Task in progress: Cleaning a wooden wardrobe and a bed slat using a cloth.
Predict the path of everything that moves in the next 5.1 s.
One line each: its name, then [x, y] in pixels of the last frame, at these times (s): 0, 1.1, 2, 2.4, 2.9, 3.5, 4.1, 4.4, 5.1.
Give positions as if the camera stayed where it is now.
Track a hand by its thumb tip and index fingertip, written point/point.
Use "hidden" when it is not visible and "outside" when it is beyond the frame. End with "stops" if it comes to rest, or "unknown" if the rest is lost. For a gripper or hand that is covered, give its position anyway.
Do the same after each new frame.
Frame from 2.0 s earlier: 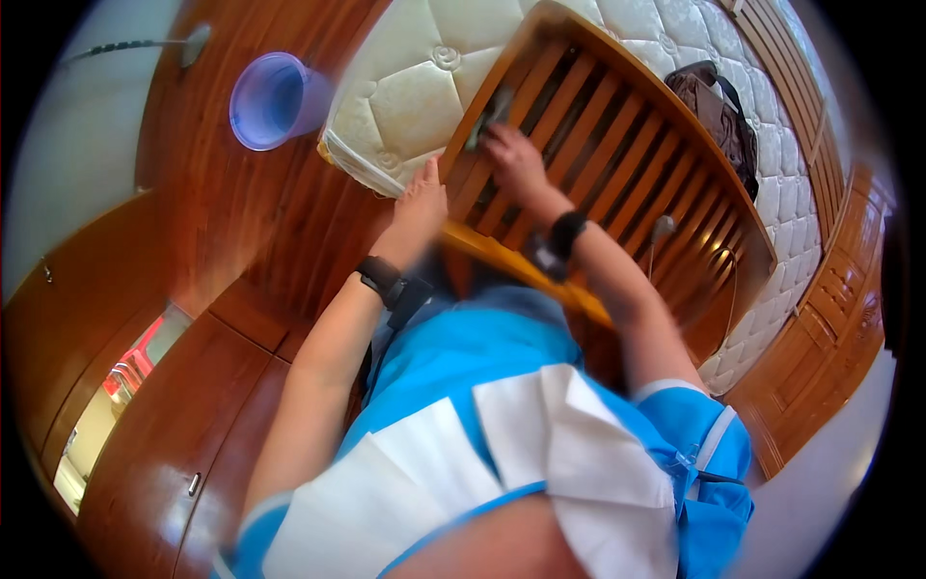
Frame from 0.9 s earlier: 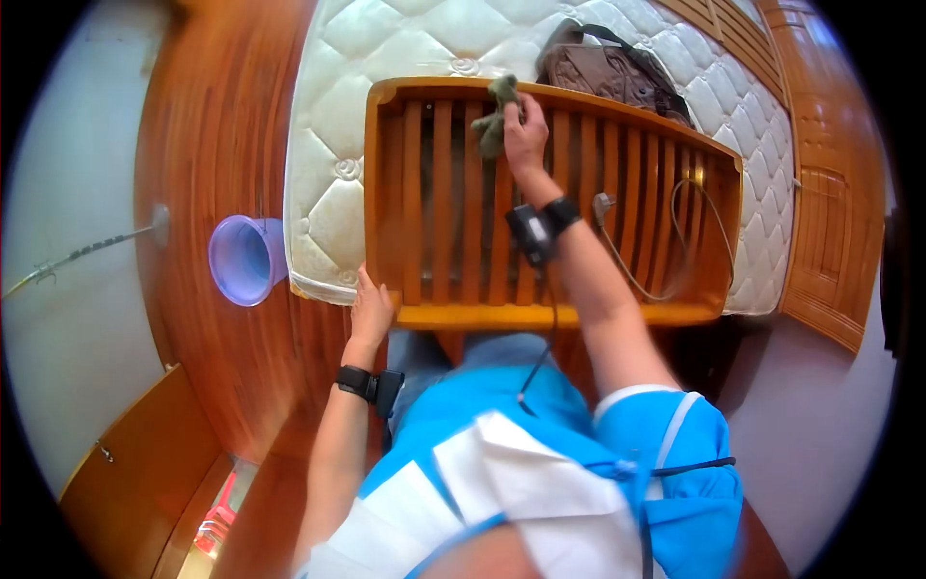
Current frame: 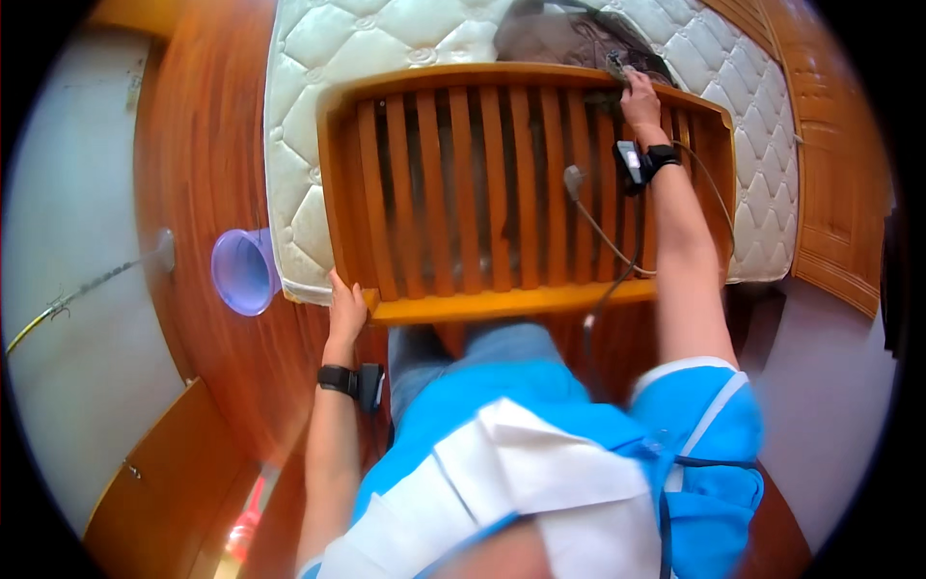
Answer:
green cleaning cloth: [615, 80] [503, 297] [679, 272] [707, 285] [736, 234] [721, 204] [711, 125] [719, 206] [715, 143]
left hand: [355, 282]/[337, 262] [357, 264]/[339, 246] [508, 260]/[494, 265] [502, 261]/[491, 266] [496, 272]/[491, 278] [529, 285]/[496, 290] [560, 277]/[548, 275] [558, 277]/[550, 274] [565, 272]/[555, 271]
right hand: [627, 82]/[623, 64] [514, 312]/[509, 289] [680, 282]/[688, 265] [721, 290]/[725, 271] [743, 240]/[744, 220] [724, 205]/[723, 194] [715, 126]/[713, 113] [721, 204]/[720, 193] [718, 141]/[716, 130]

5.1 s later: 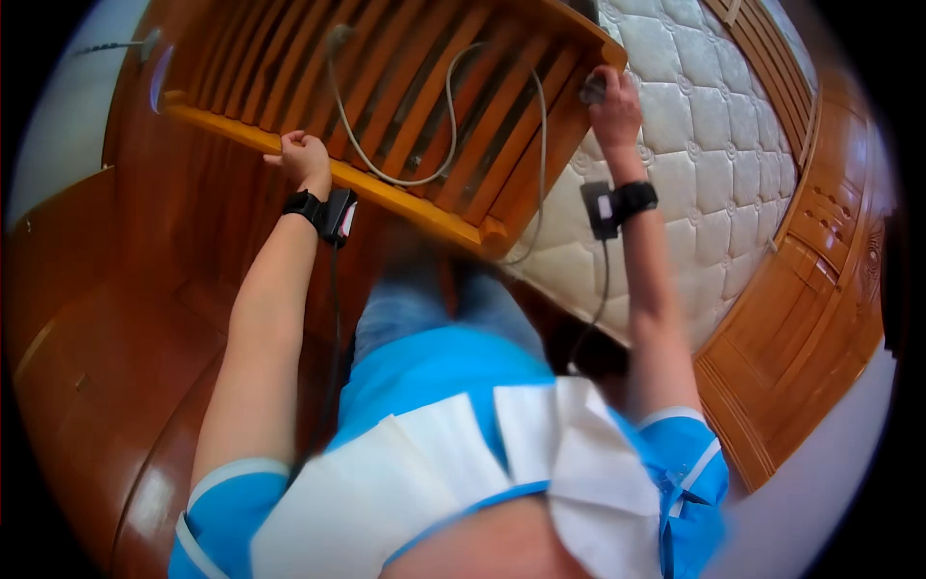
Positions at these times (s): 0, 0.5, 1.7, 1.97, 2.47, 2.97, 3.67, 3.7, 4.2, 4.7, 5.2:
green cleaning cloth: [593, 90] [593, 106] [537, 182] [540, 185] [595, 49] [569, 60] [651, 34] [637, 29] [607, 57] [621, 201] [527, 396]
left hand: [307, 134]/[302, 130] [311, 129]/[306, 124] [320, 124]/[314, 122] [321, 123]/[313, 120] [317, 129]/[311, 123] [312, 132]/[308, 125] [311, 134]/[307, 128] [313, 133]/[309, 126] [314, 133]/[309, 128] [309, 124]/[308, 120] [317, 119]/[307, 105]
right hand: [602, 93]/[600, 72] [563, 120]/[563, 118] [520, 205]/[521, 198] [513, 206]/[519, 199] [590, 59]/[596, 48] [561, 82]/[564, 84] [629, 39]/[630, 35] [620, 38]/[625, 33] [603, 82]/[628, 57] [650, 224]/[642, 225] [553, 437]/[542, 426]

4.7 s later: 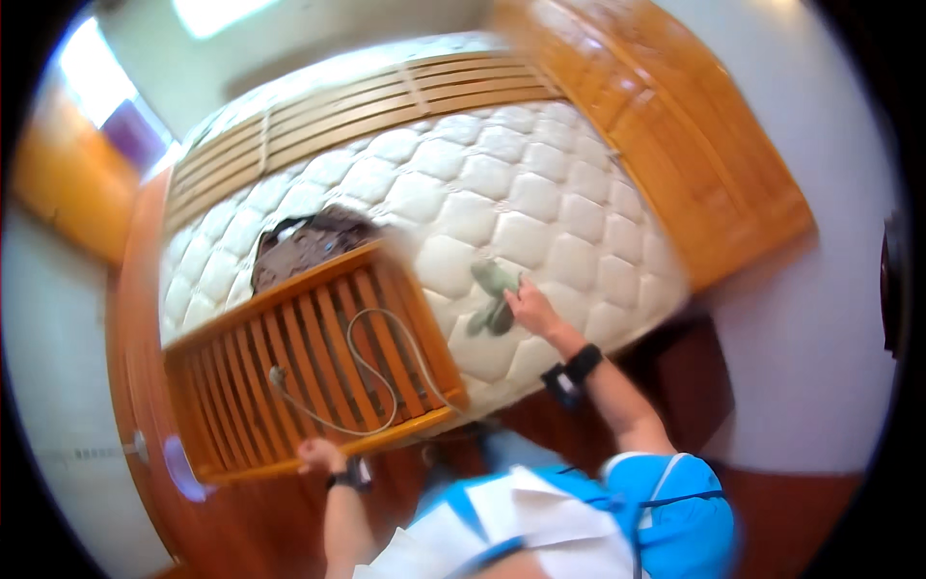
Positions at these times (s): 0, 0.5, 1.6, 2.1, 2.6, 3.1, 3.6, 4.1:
green cleaning cloth: [493, 297] [599, 445] [521, 422] [379, 488] [299, 504] [233, 491] [191, 489] [175, 483]
left hand: [309, 440]/[307, 439] [312, 435]/[298, 431] outside outside outside outside outside outside
right hand: [507, 288]/[511, 293] [633, 439]/[625, 444] [513, 427]/[522, 423] [374, 507]/[377, 496] [278, 519]/[280, 514] [212, 503]/[214, 501] [171, 497]/[173, 496] [190, 475]/[193, 468]

